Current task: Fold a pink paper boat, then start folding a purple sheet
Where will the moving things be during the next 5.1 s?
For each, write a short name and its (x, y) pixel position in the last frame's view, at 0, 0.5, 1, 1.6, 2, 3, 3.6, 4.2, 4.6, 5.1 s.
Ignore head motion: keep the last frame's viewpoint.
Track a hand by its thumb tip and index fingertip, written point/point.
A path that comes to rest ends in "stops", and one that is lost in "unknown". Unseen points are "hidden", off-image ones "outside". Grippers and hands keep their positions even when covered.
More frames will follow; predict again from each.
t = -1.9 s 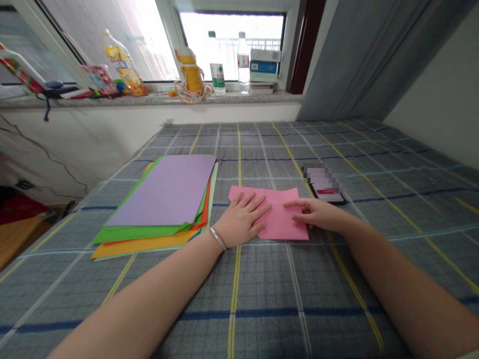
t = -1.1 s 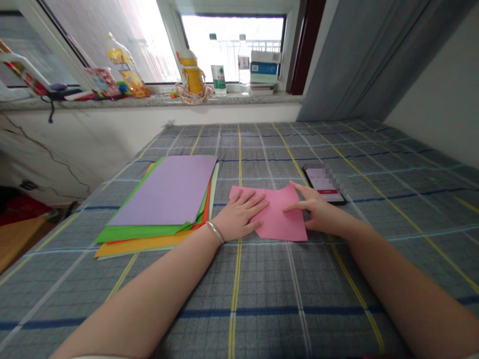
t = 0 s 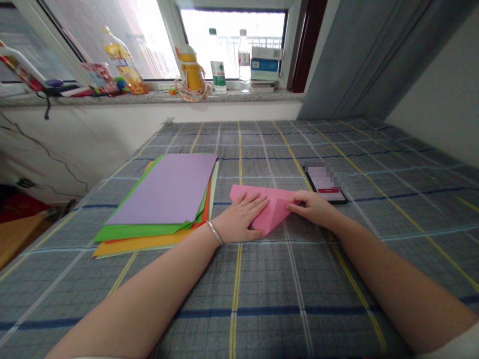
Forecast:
left hand: (265, 234)/(269, 201) (265, 222)/(265, 197) (266, 229)/(265, 199) (266, 228)/(264, 202) (265, 227)/(265, 202) (272, 226)/(270, 206) (273, 227)/(269, 204) (271, 228)/(269, 203) (271, 229)/(270, 203) (265, 235)/(267, 204)
right hand: (286, 206)/(290, 213) (279, 204)/(287, 210) (277, 205)/(283, 209) (277, 205)/(282, 207) (277, 205)/(283, 208) (277, 204)/(280, 202) (276, 216)/(276, 190) (292, 207)/(291, 183) (300, 203)/(297, 176) (304, 204)/(296, 175)

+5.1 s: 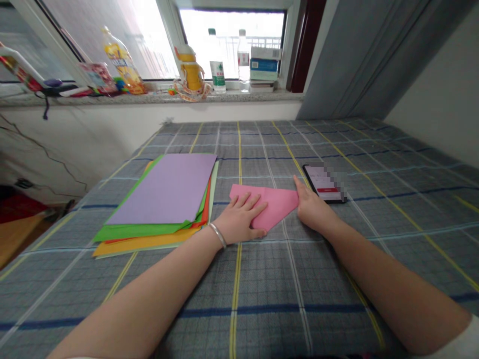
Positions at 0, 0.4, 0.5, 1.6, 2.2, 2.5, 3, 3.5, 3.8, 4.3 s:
pink paper sheet: (269, 206) (267, 207) (266, 207) (265, 200) (266, 197) (265, 197) (264, 198) (261, 196) (259, 193) (260, 183)
left hand: (265, 234)/(267, 203) (260, 238)/(265, 204) (257, 240)/(263, 204) (264, 216)/(260, 217) (266, 218)/(267, 220) (265, 217)/(268, 221) (257, 209)/(261, 214) (243, 197)/(247, 202) (236, 190)/(238, 193) (219, 175)/(220, 178)
right hand: (303, 203)/(295, 175) (294, 212)/(272, 201) (289, 218)/(268, 217) (274, 212)/(272, 213) (273, 215)/(272, 220) (274, 214)/(272, 220) (282, 207)/(279, 211) (287, 202)/(285, 205) (287, 202)/(286, 205) (291, 192)/(295, 188)

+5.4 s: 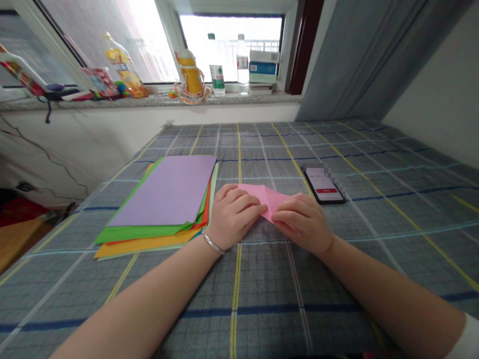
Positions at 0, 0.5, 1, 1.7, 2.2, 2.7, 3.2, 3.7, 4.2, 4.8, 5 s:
pink paper sheet: (266, 199) (263, 201) (264, 200) (264, 195) (266, 195) (271, 201) (264, 193) (263, 206) (264, 212) stops
left hand: (263, 211)/(267, 210) (264, 219)/(267, 222) (257, 210)/(256, 210) (242, 198)/(239, 199) (235, 197)/(233, 198) (262, 216)/(266, 204) (244, 196)/(247, 195) (242, 196)/(244, 187) (245, 205)/(249, 198) (258, 228)/(264, 208) (260, 240)/(264, 208)
right hand: (272, 220)/(273, 220) (275, 223)/(271, 224) (283, 214)/(282, 218) (292, 207)/(291, 211) (294, 205)/(293, 208) (283, 211)/(282, 210) (288, 198)/(283, 197) (287, 199)/(287, 195) (289, 206)/(287, 204) (278, 235)/(268, 215) (279, 237)/(269, 217)

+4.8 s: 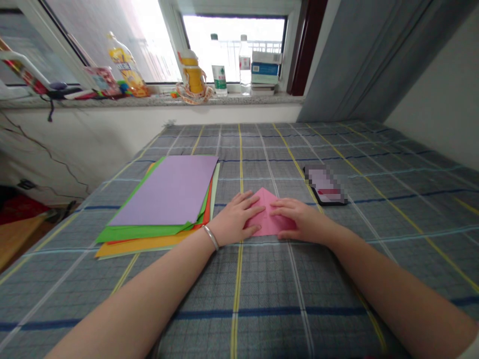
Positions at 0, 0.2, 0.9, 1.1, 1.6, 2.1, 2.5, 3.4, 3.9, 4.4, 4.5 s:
left hand: (259, 229)/(265, 209) (261, 241)/(265, 209) (259, 218)/(259, 217) (256, 210)/(251, 214) (253, 207)/(251, 208) (259, 206)/(259, 202) (259, 210)/(263, 206) (273, 236)/(281, 214) (272, 235)/(282, 216) (271, 232)/(277, 218) (271, 232)/(277, 218)
right hand: (279, 236)/(270, 216) (280, 239)/(271, 218) (285, 211)/(285, 214) (283, 205)/(283, 207) (280, 203)/(282, 206) (273, 208)/(278, 204) (275, 205)/(279, 206) (294, 204)/(291, 197) (301, 210)/(296, 201) (279, 213)/(276, 195) (280, 213)/(277, 191)

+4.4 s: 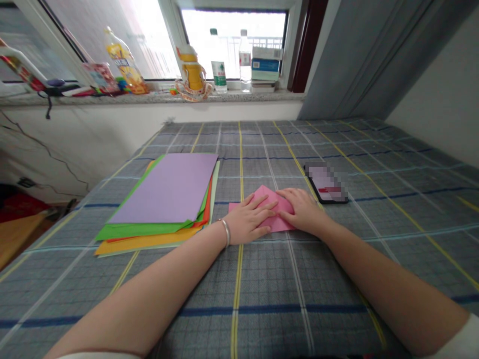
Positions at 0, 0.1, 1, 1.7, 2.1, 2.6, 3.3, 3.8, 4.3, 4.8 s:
right hand: (279, 211)/(276, 193) (281, 211)/(277, 189) (310, 212)/(290, 185) (278, 210)/(267, 193) (284, 212)/(272, 191) (285, 211)/(273, 190) (292, 212)/(280, 187) (304, 214)/(287, 182) (305, 207)/(286, 190) (281, 202)/(280, 198)

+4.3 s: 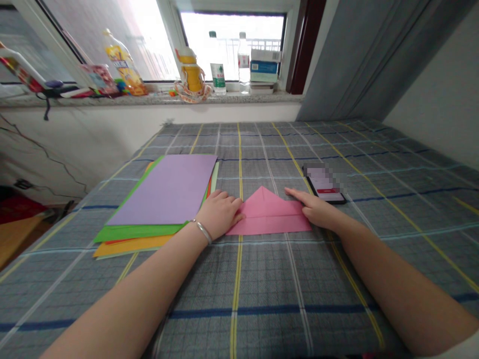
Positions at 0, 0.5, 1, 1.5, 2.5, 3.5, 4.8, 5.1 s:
pink paper sheet: (265, 212) (268, 213) (276, 186) (274, 191) (270, 185) (265, 207) (266, 211) (267, 207)
left hand: (245, 216)/(236, 211) (262, 231)/(271, 219) (265, 226)/(273, 199) (261, 221)/(271, 202) (242, 190)/(248, 190) (240, 199)/(245, 195) (264, 243)/(270, 211) (263, 228)/(266, 220)
right hand: (304, 208)/(285, 191) (280, 203)/(278, 199) (291, 189)/(289, 188) (271, 206)/(268, 201) (293, 190)/(293, 188) (292, 199)/(291, 205) (279, 237)/(267, 212) (282, 224)/(276, 225)

